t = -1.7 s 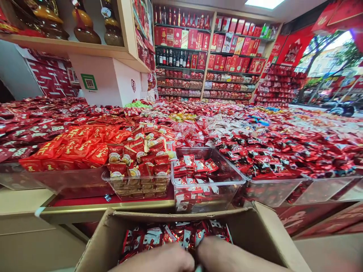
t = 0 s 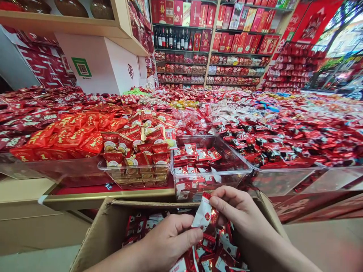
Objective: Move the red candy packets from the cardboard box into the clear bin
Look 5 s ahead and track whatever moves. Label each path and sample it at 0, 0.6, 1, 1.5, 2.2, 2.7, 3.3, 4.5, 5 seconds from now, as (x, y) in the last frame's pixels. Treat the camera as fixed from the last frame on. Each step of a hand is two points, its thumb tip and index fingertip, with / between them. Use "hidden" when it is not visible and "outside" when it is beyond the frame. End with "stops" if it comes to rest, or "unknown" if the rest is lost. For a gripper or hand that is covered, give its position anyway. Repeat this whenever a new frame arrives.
red and white candy packet: (204, 214) (205, 159) hidden hidden hidden hidden hidden hidden hidden
red and white candy packet: (193, 258) hidden hidden hidden (180, 142) (192, 129) (196, 147) hidden hidden
red and white candy packet: (180, 266) hidden hidden hidden (170, 163) (176, 168) (176, 170) (176, 175) (175, 176)
left hand: (205, 232)/(211, 246) (204, 240)/(208, 249) (203, 243)/(207, 252) (203, 240)/(206, 248) (170, 124)/(175, 130) (188, 139)/(190, 140) (180, 142)/(181, 141) (181, 145)/(186, 150) (181, 145)/(185, 150)
right hand: (209, 197)/(211, 204) (212, 154)/(210, 156) (204, 193)/(206, 190) (197, 183)/(200, 184) (191, 141)/(191, 151) (200, 127)/(204, 135) (203, 148)/(207, 144) (206, 193)/(208, 186) (200, 187)/(206, 182)

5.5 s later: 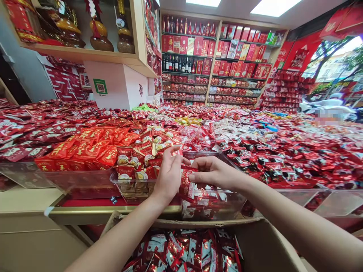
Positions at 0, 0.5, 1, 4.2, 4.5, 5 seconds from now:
red and white candy packet: (187, 182) (193, 168) hidden hidden hidden hidden
red and white candy packet: hidden hidden hidden (234, 268) (209, 219) (188, 175)
left hand: (180, 154)/(181, 149) (188, 157)/(190, 158) (199, 171)/(198, 164) outside (225, 220)/(222, 208) (192, 178)/(179, 146)
right hand: (188, 178)/(199, 179) (202, 165)/(193, 161) (236, 190)/(240, 186) (207, 198)/(207, 190) (208, 191)/(204, 188) (204, 189)/(205, 185)

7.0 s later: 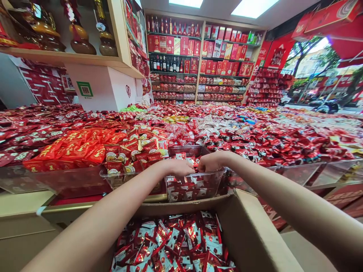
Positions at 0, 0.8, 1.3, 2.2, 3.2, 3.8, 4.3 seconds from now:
red and white candy packet: hidden hidden hidden (193, 244) (204, 155) hidden hidden
right hand: (205, 185)/(206, 181) (195, 187)/(199, 184) (191, 171)/(195, 171) (192, 167)/(196, 167) (212, 148)/(207, 140) (211, 174)/(210, 175) (205, 186)/(207, 180)

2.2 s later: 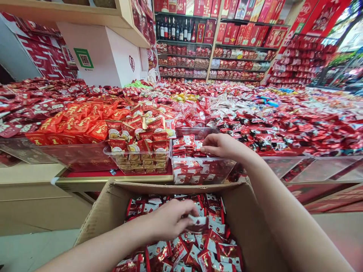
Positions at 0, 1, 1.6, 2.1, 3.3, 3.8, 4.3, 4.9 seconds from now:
red and white candy packet: (197, 224) (217, 136) hidden hidden hidden hidden hidden hidden
left hand: (188, 221)/(194, 219) (207, 145)/(212, 132) (214, 160)/(205, 161) (215, 162)/(205, 163) (210, 167)/(202, 169) (208, 169)/(202, 171) (203, 175)/(200, 169) (196, 161)/(197, 157)
right hand: (201, 149)/(205, 149) (227, 128)/(221, 119) (221, 158)/(220, 159) (214, 171)/(216, 164) (212, 173)/(208, 167) (208, 167)/(210, 162) (211, 172)/(206, 166) (209, 166)/(208, 164)

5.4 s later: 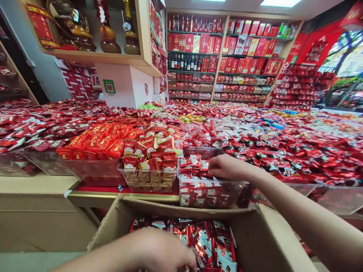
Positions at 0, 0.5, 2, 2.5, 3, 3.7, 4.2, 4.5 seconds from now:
red and white candy packet: hidden hidden (190, 223) (219, 170) (218, 168) hidden hidden hidden
red and white candy packet: hidden hidden hidden hidden hidden hidden (158, 181) (172, 165)
right hand: (211, 172)/(212, 176) outside (199, 228)/(193, 206) (226, 165)/(219, 168) (234, 173)/(226, 178) (229, 200)/(229, 192) (187, 172)/(186, 165) (175, 168)/(180, 151)

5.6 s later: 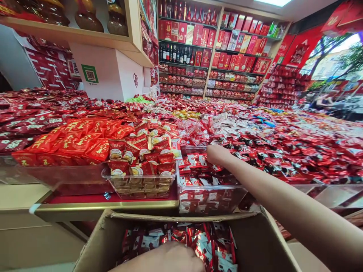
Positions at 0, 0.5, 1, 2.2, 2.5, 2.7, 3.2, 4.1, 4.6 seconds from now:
red and white candy packet: hidden hidden hidden (226, 159) (202, 175) (201, 177) (192, 179) hidden hidden
red and white candy packet: hidden hidden hidden (207, 252) (208, 268) (208, 269) (207, 249) (205, 209) (233, 157)
red and white candy packet: hidden hidden hidden hidden hidden hidden hidden (174, 270) outside
right hand: (205, 157)/(207, 155) (205, 150)/(198, 150) (195, 244)/(192, 256) (228, 165)/(235, 156) (199, 174)/(206, 170) (197, 178)/(205, 173) (201, 182)/(202, 181) (219, 215)/(217, 199) (233, 159)/(234, 154)

